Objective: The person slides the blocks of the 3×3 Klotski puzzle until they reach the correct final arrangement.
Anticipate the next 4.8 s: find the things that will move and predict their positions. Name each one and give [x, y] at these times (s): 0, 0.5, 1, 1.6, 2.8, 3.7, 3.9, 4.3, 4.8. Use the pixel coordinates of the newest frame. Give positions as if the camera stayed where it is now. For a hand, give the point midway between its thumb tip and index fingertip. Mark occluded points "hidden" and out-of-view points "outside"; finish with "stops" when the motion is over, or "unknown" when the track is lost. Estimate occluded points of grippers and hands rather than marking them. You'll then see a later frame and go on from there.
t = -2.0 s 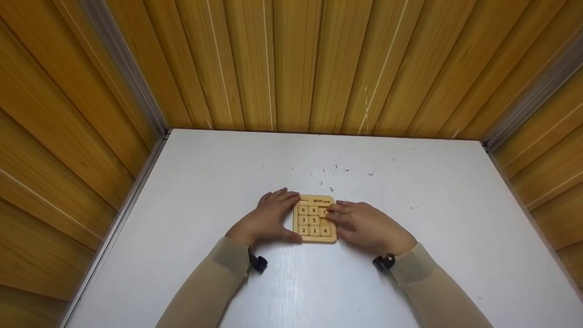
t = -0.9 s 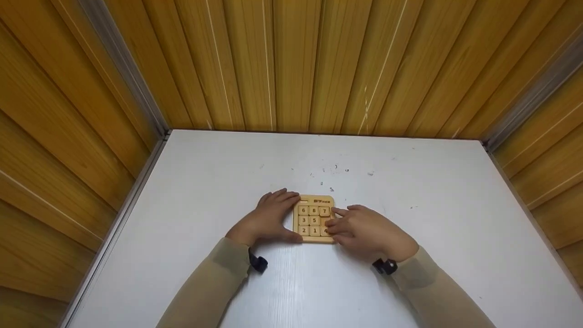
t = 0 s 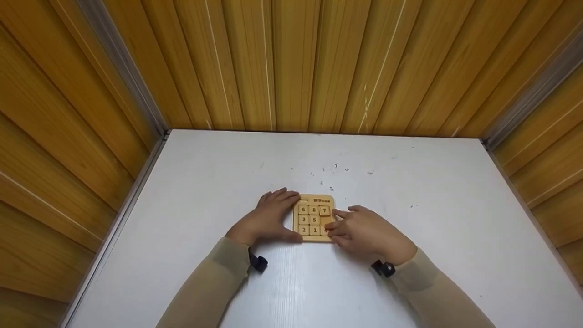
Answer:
wooden tile number 1: [314, 231] [314, 231] [314, 231] [314, 231] [314, 230] [321, 230] [324, 230] stops

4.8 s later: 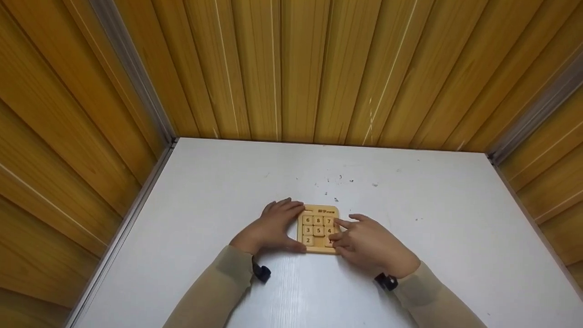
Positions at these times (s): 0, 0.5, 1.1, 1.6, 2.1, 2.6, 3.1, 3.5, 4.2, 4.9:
right hand: [338, 252] [325, 252] [319, 253] [319, 253] [327, 253] [329, 254] [329, 252] [325, 242] [319, 242] [319, 246]

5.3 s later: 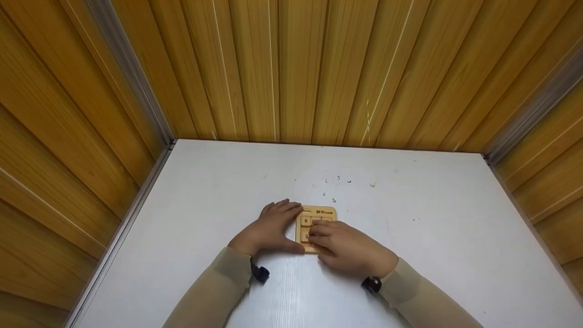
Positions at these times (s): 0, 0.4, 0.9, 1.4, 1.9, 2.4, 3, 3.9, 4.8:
right hand: [317, 248] [318, 252] [319, 256] [319, 234] [317, 231] [317, 233] [316, 235] [317, 244] [323, 235]

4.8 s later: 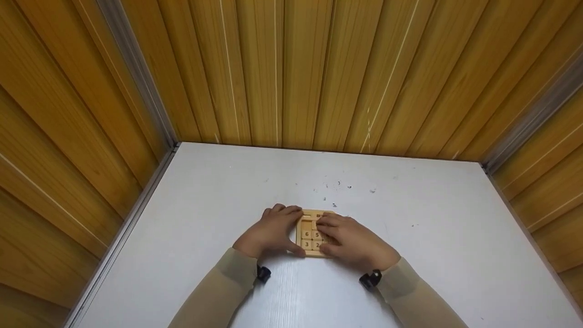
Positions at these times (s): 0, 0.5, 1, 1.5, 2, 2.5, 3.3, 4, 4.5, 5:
right hand: [324, 238] [327, 238] [326, 238] [326, 239] [323, 239] [320, 241] [320, 240] [332, 238] stops

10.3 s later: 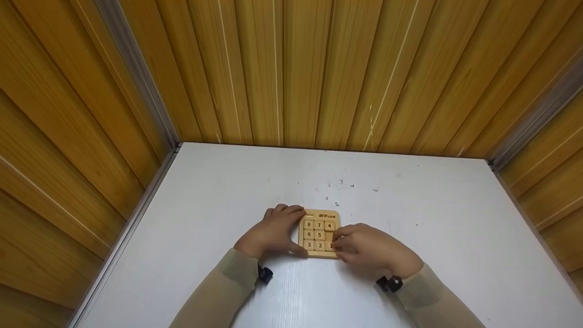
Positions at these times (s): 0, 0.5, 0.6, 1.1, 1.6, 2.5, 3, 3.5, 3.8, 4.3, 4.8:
right hand: [339, 253] [339, 259] [340, 258] [339, 257] [338, 255] [338, 249] [338, 248] [335, 249] [331, 256] stops

